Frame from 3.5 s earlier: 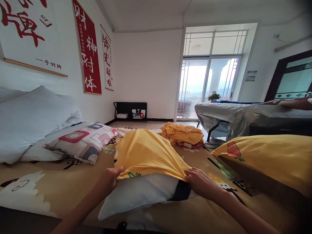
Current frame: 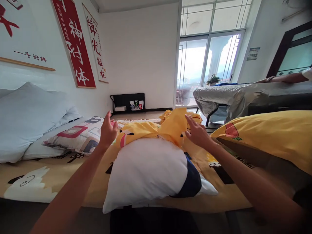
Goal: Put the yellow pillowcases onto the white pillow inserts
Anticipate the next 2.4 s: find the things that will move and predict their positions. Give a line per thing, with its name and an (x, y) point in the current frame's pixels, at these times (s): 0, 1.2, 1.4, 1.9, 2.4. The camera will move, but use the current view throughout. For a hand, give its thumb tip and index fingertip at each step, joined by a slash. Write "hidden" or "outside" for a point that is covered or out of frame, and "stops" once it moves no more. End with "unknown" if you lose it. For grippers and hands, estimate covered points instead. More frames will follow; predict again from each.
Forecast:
white pillow insert with dark patch: (151, 170) (151, 157) (152, 166) (153, 171) (149, 168)
left hand: (116, 120)/(110, 109) (148, 136)/(142, 142) (153, 146)/(147, 153) (164, 153)/(159, 153) (154, 145)/(154, 150)
right hand: (186, 130)/(185, 115) (155, 142)/(161, 148) (153, 151)/(160, 156) (157, 160)/(165, 161) (152, 165)/(154, 152)

